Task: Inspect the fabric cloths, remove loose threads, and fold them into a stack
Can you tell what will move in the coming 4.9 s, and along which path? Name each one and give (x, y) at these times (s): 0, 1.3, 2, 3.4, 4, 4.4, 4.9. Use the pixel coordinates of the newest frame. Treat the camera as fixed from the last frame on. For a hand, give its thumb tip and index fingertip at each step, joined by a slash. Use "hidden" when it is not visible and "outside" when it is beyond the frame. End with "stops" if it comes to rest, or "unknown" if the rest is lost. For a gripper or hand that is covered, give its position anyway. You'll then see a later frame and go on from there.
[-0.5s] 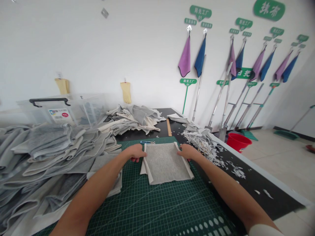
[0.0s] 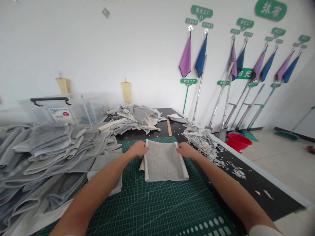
light grey cloth: (164, 161) (159, 143) (154, 162) (151, 170) (152, 170) (150, 169) (151, 164)
left hand: (148, 150)/(145, 153) (139, 124)/(142, 124) (143, 139)/(142, 143) (156, 152)/(157, 145) (154, 154)/(153, 148) (142, 149)/(140, 147) (143, 144)/(142, 142)
right hand: (178, 149)/(180, 153) (182, 134)/(180, 129) (174, 148)/(173, 150) (162, 161)/(160, 151) (163, 166)/(165, 157) (163, 166)/(167, 158) (163, 165)/(169, 158)

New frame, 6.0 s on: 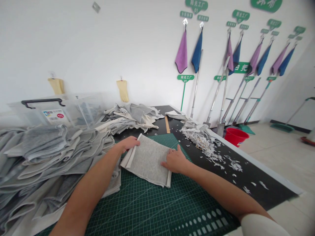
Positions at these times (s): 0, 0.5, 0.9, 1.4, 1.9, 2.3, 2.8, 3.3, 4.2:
light grey cloth: (149, 161) (148, 161) (157, 163) (160, 165) (160, 168) (163, 167) (165, 175) (161, 152) (161, 134)
left hand: (139, 145)/(141, 146) (143, 147)/(144, 147) (162, 154)/(160, 154) (164, 154)/(166, 156) (167, 174)/(172, 160) (182, 196)/(176, 164) (171, 161)/(173, 157) (161, 149)/(163, 142) (142, 126)/(144, 123)
right hand: (161, 163)/(169, 158) (152, 185)/(155, 164) (148, 217)/(152, 183) (150, 194)/(157, 192) (166, 152)/(170, 151) (167, 157)/(170, 152) (168, 150)/(170, 152) (170, 143)/(168, 140) (174, 134)/(173, 128)

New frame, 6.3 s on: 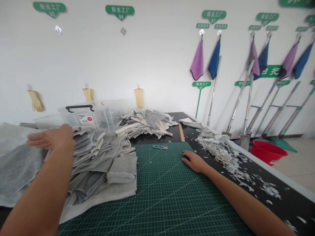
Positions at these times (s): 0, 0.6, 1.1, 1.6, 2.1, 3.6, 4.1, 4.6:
light grey cloth with seam: hidden hidden hidden (141, 127) (146, 126) (175, 139) (179, 134) (174, 134)
right hand: (183, 159)/(182, 155) (183, 159)/(182, 155) (184, 158)/(182, 155) (184, 159)/(183, 155) (184, 159)/(182, 155) (202, 103)/(203, 117) (203, 97)/(207, 109) (200, 97)/(206, 110)

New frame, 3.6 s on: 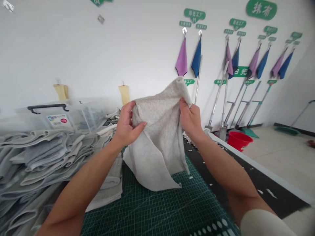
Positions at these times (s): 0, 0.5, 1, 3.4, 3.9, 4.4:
light grey cloth with seam: (157, 136) (163, 131) (157, 132) (146, 144) (145, 149) (149, 150)
right hand: (182, 99)/(184, 113) (183, 93)/(188, 106) (181, 94)/(187, 106) (163, 150)/(160, 144) (186, 131)/(185, 138) (196, 123)/(192, 125)

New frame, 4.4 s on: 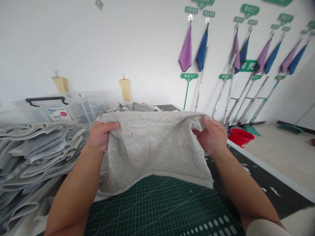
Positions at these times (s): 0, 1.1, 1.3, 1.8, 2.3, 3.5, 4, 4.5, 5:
light grey cloth with seam: (152, 146) (153, 138) (152, 136) (152, 142) (156, 149) (158, 148) (161, 155) (160, 150) (157, 167)
left hand: (120, 124)/(120, 114) (109, 111)/(106, 108) (105, 109)/(102, 106) (97, 109)/(95, 104) (109, 120)/(109, 120) unknown
right hand: (204, 117)/(199, 120) (206, 112)/(202, 113) (205, 115)/(202, 112) (205, 122)/(205, 117) (208, 114)/(203, 114) (201, 119)/(202, 124) (166, 136)/(173, 147) (153, 146)/(164, 151) (158, 149)/(160, 156)

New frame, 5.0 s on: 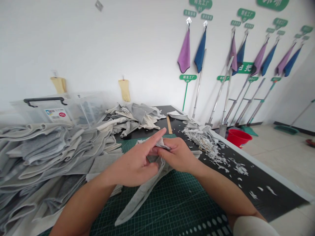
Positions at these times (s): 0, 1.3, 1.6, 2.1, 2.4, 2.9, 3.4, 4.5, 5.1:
light grey cloth with seam: (157, 167) (176, 158) (158, 153) (162, 149) (172, 147) (165, 149) (158, 127) (161, 159) (159, 158)
left hand: (155, 164)/(164, 130) (141, 160)/(133, 157) (130, 133)/(122, 140) (144, 132)/(135, 139) (143, 136)/(131, 142) (141, 126)/(135, 130) (140, 106)/(143, 105) (158, 136)/(162, 132) (157, 132)/(153, 124)
right hand: (157, 149)/(159, 156) (177, 126)/(174, 128) (179, 125)/(175, 125) (180, 124)/(177, 121) (185, 122)/(184, 119) (182, 124)/(186, 120) (177, 110)/(175, 109) (157, 135)/(154, 129) (155, 129)/(156, 131)

